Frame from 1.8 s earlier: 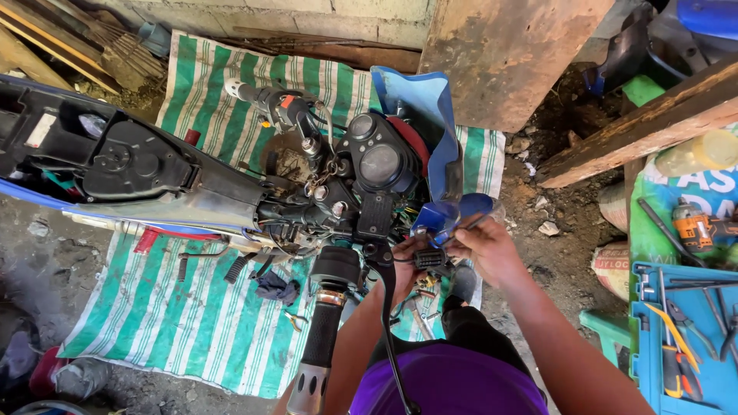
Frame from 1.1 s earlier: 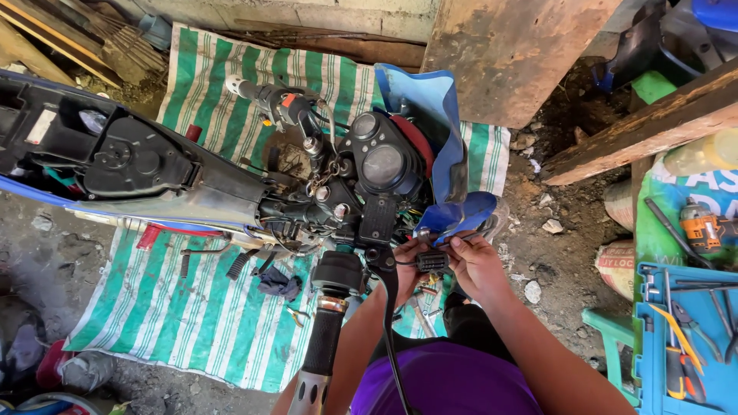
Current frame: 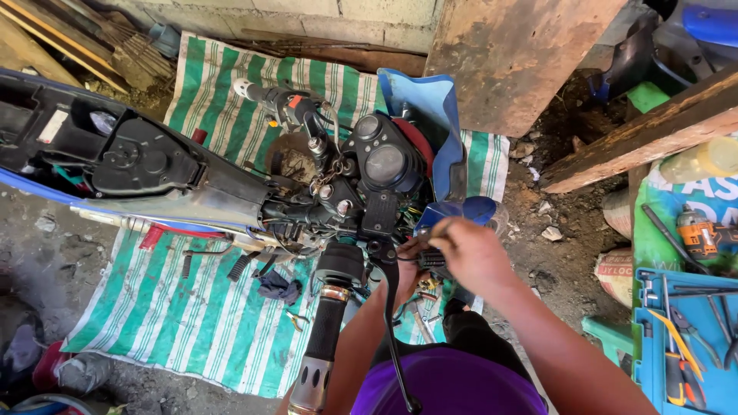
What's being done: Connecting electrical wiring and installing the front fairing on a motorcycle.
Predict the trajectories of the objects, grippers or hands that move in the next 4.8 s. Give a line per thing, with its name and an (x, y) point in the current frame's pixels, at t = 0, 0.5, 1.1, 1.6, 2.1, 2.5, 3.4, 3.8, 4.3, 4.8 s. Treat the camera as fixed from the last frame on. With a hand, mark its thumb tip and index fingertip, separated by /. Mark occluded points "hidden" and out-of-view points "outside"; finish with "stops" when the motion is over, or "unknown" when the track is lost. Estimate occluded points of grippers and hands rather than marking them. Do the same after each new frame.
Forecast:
slim metal wrench: (441, 232) (464, 232) (463, 236) (454, 227) (460, 227) (465, 227) (467, 232) (457, 227) (466, 230) (474, 232)
right hand: (432, 246)/(435, 244) (452, 235)/(452, 232) (454, 237)/(453, 238) (436, 234)/(444, 230) (409, 249)/(415, 247) (458, 230)/(460, 226) (454, 233)/(457, 232) (436, 234)/(443, 232) (409, 252)/(415, 253) (455, 236)/(460, 231)

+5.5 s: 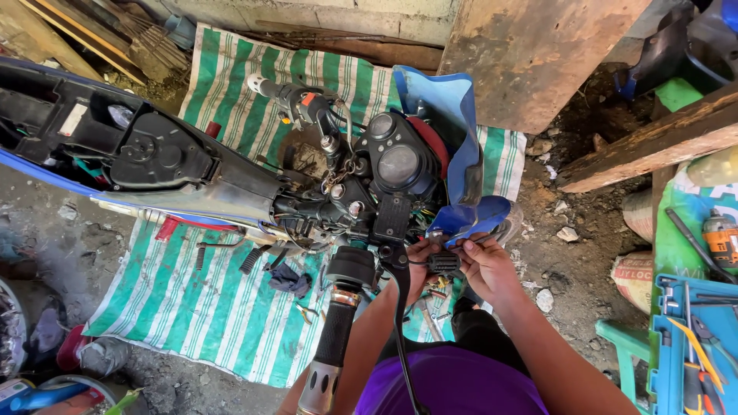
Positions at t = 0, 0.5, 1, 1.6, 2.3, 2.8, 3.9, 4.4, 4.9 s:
right hand: (466, 241)/(468, 238) (465, 240)/(467, 237) (463, 234)/(468, 233) (421, 251)/(418, 246) (466, 237)/(467, 233) (467, 240)/(466, 239) (425, 248)/(426, 239) (465, 233)/(461, 227) (466, 239)/(465, 234)

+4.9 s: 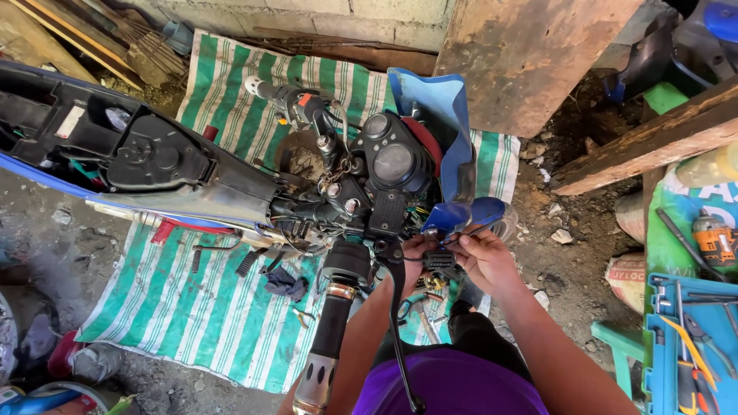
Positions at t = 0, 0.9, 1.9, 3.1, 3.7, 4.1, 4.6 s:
slim metal wrench: (467, 235) (477, 235) (505, 222) (479, 237) (481, 235) stops
right hand: (462, 237)/(461, 233) (461, 237)/(462, 235) (485, 229)/(487, 224) (460, 241)/(466, 238) (423, 248)/(423, 242) (433, 249)/(439, 246) (465, 242)/(469, 234)

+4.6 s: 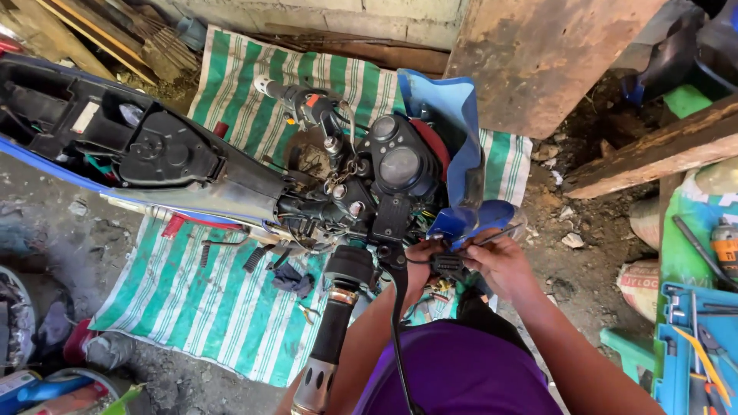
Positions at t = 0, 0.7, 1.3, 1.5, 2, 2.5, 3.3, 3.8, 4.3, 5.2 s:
slim metal wrench: (490, 239) (480, 243) (480, 244) (480, 245) (464, 236) (473, 237) (486, 239) stops
right hand: (470, 248)/(474, 240) (462, 246)/(467, 243) (459, 245)/(463, 243) (461, 245)/(463, 244) (445, 250)/(449, 245) (441, 251)/(429, 244) (471, 245)/(470, 241) (468, 247)/(467, 244) (435, 251)/(440, 246) (466, 247)/(467, 242)

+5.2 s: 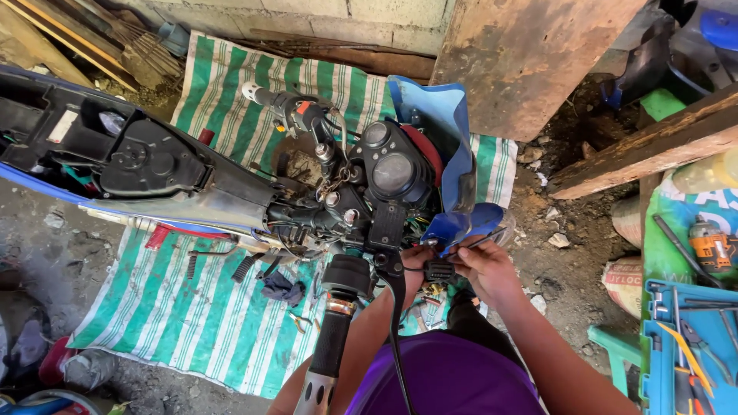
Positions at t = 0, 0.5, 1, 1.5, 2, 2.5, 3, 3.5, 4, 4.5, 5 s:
slim metal wrench: (475, 243) (471, 247) (471, 248) (463, 242) (469, 240) (474, 237) (471, 246) (472, 247) (472, 248) (461, 239) (472, 238)
right hand: (460, 249)/(460, 243) (462, 249)/(460, 246) (461, 251)/(460, 247) (449, 247)/(452, 243) (431, 261)/(427, 260) (470, 243)/(466, 236) (469, 246)/(466, 241) (468, 251)/(466, 245) (467, 251)/(466, 246) (444, 250)/(446, 249) (417, 263)/(414, 249)

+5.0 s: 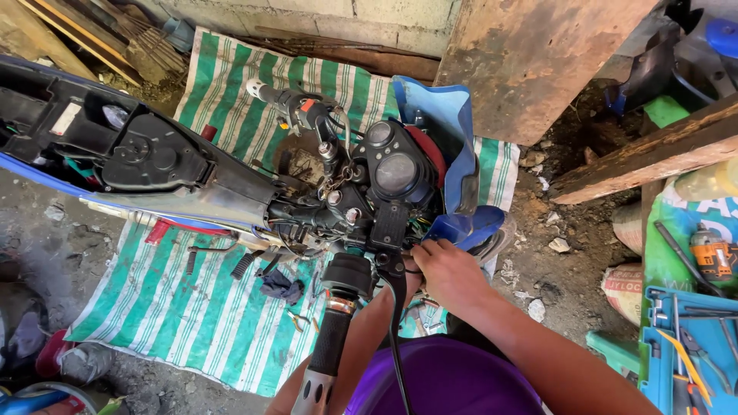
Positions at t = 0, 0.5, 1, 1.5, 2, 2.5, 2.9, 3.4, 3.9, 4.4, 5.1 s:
slim metal wrench: (474, 242) (485, 241) (470, 250) (471, 256) (477, 248) (464, 242) (453, 237) (469, 245) (468, 251) (457, 238) (473, 249)
right hand: (418, 266)/(415, 252) (461, 261)/(467, 248) (457, 257)/(461, 248) (456, 257)/(460, 255) (456, 252)/(464, 248) (413, 256)/(414, 258) (435, 256)/(437, 247) (457, 250)/(459, 246) (458, 254)/(460, 250) (432, 246)/(435, 240) (461, 252)/(463, 247)

